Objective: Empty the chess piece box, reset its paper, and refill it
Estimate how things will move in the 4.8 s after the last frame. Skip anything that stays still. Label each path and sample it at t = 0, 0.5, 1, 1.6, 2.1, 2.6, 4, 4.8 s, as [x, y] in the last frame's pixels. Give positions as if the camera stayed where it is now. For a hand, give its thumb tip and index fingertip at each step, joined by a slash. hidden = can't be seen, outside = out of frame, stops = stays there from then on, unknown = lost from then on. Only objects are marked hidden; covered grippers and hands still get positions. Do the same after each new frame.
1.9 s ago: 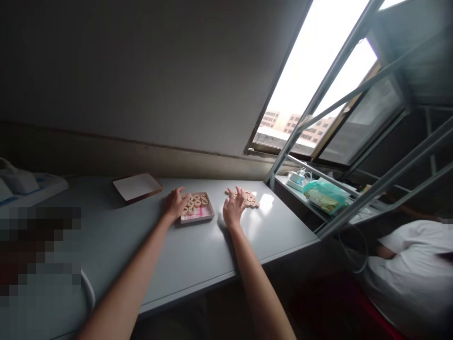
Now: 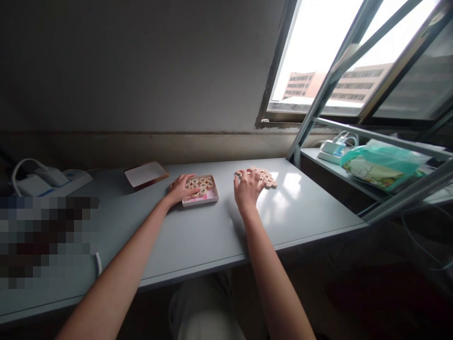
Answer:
round wooden chess piece: hidden [234, 186] [213, 188] hidden hidden hidden hidden hidden
left hand: [198, 188]/[194, 175] [200, 191]/[190, 172] [200, 191]/[192, 174] [200, 190]/[193, 175] [199, 189]/[193, 175] [198, 188]/[193, 175] [194, 184]/[191, 176] [186, 183]/[186, 175]
right hand: [239, 177]/[240, 174] [236, 181]/[236, 177] [210, 188]/[212, 188] [201, 192]/[199, 188] [202, 187]/[200, 180] [205, 187]/[205, 183] [208, 182]/[210, 174] [230, 181]/[231, 180]

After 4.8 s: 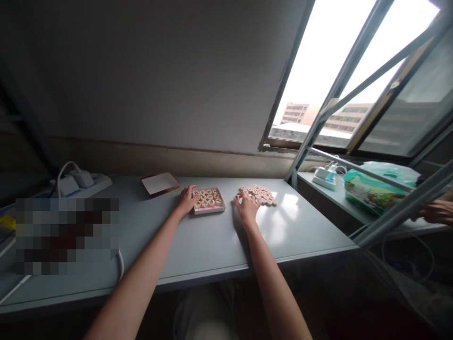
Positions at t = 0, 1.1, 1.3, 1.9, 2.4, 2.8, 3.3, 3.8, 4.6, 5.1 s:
round wooden chess piece: [239, 195] [198, 207] [198, 208] [199, 210] [197, 206] [195, 202] [193, 198] stops
round wooden chess piece: hidden hidden hidden hidden hidden hidden [240, 189] [227, 192] [214, 203] [214, 203]
right hand: [236, 196]/[237, 195] [201, 209]/[199, 206] [201, 209]/[199, 206] [204, 209]/[200, 209] [203, 208]/[200, 206] [200, 209]/[201, 208] [241, 196]/[244, 188] [225, 191]/[228, 184] [209, 201]/[210, 203] [211, 203]/[207, 202]

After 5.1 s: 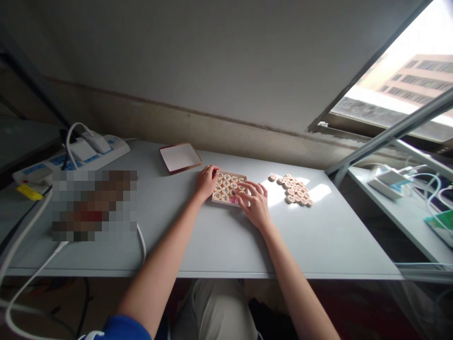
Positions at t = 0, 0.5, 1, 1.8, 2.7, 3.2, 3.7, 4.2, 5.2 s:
open chess piece box: [229, 189] [234, 188] [235, 188] [233, 191] [237, 178] [238, 175] [237, 174] [239, 174] [241, 181]
round wooden chess piece: hidden hidden [278, 195] [237, 195] hidden hidden hidden hidden hidden
round wooden chess piece: hidden hidden hidden hidden [296, 187] [278, 181] [268, 184] [278, 188] [278, 188]
round wooden chess piece: [273, 178] [273, 178] [273, 178] [273, 178] [273, 178] [273, 178] [273, 178] [259, 173] [231, 164]
left hand: [216, 173]/[220, 170] [216, 173]/[220, 170] [217, 173]/[220, 170] [216, 174]/[217, 170] [217, 165]/[215, 170] [219, 164]/[216, 168] [220, 164]/[217, 169] [219, 164]/[216, 158] [226, 166]/[224, 164]
right hand: [239, 196]/[233, 193] [281, 197]/[288, 189] [277, 199]/[280, 192] [236, 203]/[236, 195] [280, 184]/[280, 178] [255, 180]/[257, 176] [247, 185]/[243, 180] [260, 180]/[258, 171] [238, 167]/[235, 160]

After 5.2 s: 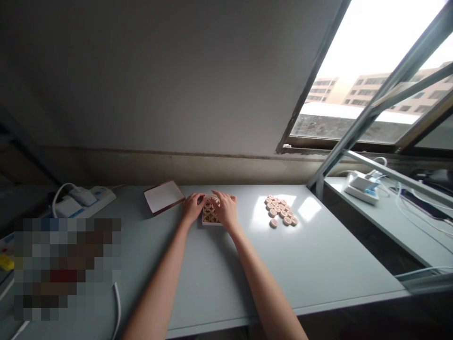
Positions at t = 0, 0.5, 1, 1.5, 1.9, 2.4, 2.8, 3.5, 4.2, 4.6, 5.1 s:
round wooden chess piece: hidden hidden [254, 201] [230, 197] [218, 200] stops
round wooden chess piece: hidden hidden hidden hidden hidden hidden hidden hidden hidden [252, 199] [229, 198]
right hand: [216, 198]/[213, 191] [252, 203]/[259, 196] [257, 203]/[258, 197] [230, 197]/[228, 191] [220, 204]/[215, 198] [220, 202]/[221, 198] [220, 203]/[220, 198] [224, 206]/[220, 197] [260, 200]/[266, 195] [258, 203]/[252, 195] [229, 198]/[227, 192]

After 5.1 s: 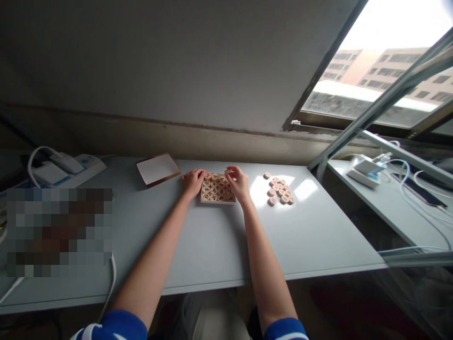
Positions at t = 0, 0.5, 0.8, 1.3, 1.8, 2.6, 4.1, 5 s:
round wooden chess piece: [267, 175] [267, 175] [267, 175] [267, 175] [267, 175] [250, 170] [229, 176] [238, 175]
left hand: [204, 173]/[206, 174] [204, 173]/[206, 174] [204, 173]/[206, 174] [204, 173]/[206, 174] [204, 173]/[206, 174] [203, 172]/[206, 174] [217, 181]/[220, 171] [193, 170]/[191, 179]
right hand: [227, 173]/[226, 168] [224, 180]/[223, 174] [227, 180]/[229, 171] [231, 179]/[227, 171] [226, 180]/[225, 181] [250, 170]/[249, 168] [231, 179]/[230, 170] [260, 183]/[251, 176]

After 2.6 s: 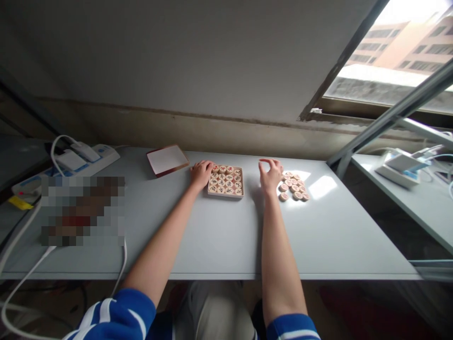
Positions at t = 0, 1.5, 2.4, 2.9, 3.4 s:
round wooden chess piece: [261, 163] [238, 168] [248, 167] stops
left hand: [212, 164]/[214, 166] [225, 174]/[228, 164] [201, 162]/[199, 170] [218, 182]/[207, 193] [220, 168]/[218, 177]
right hand: [261, 164]/[260, 161] [240, 172]/[240, 163] [271, 178]/[261, 169] [270, 176]/[261, 170] [265, 167]/[259, 164]

